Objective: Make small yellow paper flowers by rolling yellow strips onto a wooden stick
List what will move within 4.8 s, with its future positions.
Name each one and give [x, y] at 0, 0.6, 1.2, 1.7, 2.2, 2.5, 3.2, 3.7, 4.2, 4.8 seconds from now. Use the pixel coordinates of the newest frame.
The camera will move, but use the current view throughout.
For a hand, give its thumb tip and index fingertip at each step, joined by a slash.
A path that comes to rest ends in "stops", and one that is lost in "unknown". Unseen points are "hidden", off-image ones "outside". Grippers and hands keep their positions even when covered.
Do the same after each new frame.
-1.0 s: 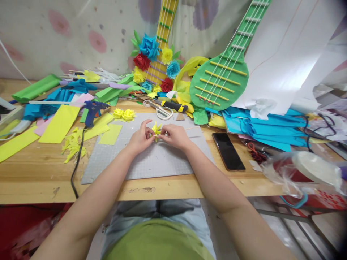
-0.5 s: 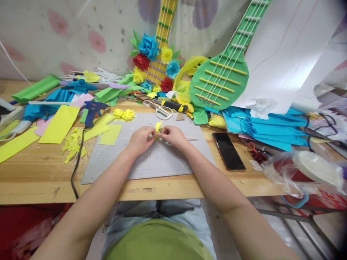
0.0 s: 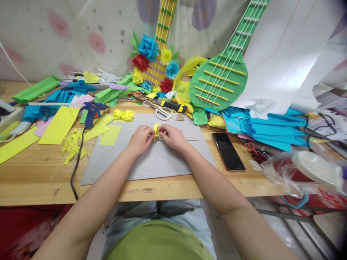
left hand: [154, 136]/[154, 136] [156, 138]/[153, 137] [155, 137]/[152, 138] [154, 136]/[153, 137] [154, 134]/[151, 129] [154, 132]/[151, 131] [154, 133]/[153, 133] [153, 133]/[152, 131] [153, 134]/[151, 132] [153, 135]/[151, 134]

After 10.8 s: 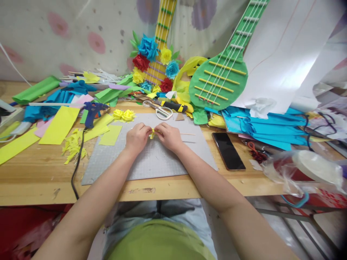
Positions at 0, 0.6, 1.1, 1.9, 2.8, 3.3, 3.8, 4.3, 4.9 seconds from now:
yellow paper flower piece: [152, 134] [153, 134] [153, 133] [152, 129] [153, 128] [154, 128] [156, 126] [155, 126] [153, 127]
right hand: [156, 132]/[154, 131] [156, 131]/[153, 132] [156, 132]/[155, 132] [159, 132]/[154, 129] [156, 133]/[160, 133] [158, 132]/[160, 131] [159, 131]/[161, 132] [158, 133]/[159, 133] [159, 135]/[156, 133]

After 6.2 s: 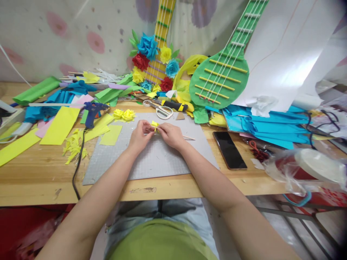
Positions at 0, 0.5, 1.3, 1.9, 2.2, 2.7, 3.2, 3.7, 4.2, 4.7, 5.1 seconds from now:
left hand: [154, 132]/[149, 126] [154, 132]/[149, 125] [154, 132]/[149, 125] [152, 132]/[151, 125] [151, 133]/[155, 130] [149, 132]/[151, 127] stops

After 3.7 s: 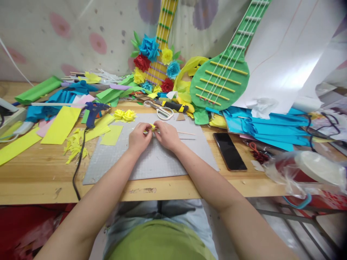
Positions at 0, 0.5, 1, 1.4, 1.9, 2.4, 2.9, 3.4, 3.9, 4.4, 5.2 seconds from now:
left hand: [150, 131]/[152, 128] [150, 131]/[151, 128] [150, 133]/[152, 128] [151, 133]/[152, 130] [150, 133]/[152, 131] [152, 133]/[149, 129] [154, 133]/[150, 128] [156, 135]/[153, 128] [155, 132]/[156, 133] stops
right hand: [156, 132]/[153, 126] [155, 132]/[153, 126] [157, 131]/[153, 126] [156, 132]/[153, 128] [158, 132]/[155, 131] [162, 134]/[156, 129] [162, 128]/[161, 129] [162, 132]/[161, 132] [159, 133]/[161, 134] [160, 134]/[158, 132] [158, 132]/[157, 133]

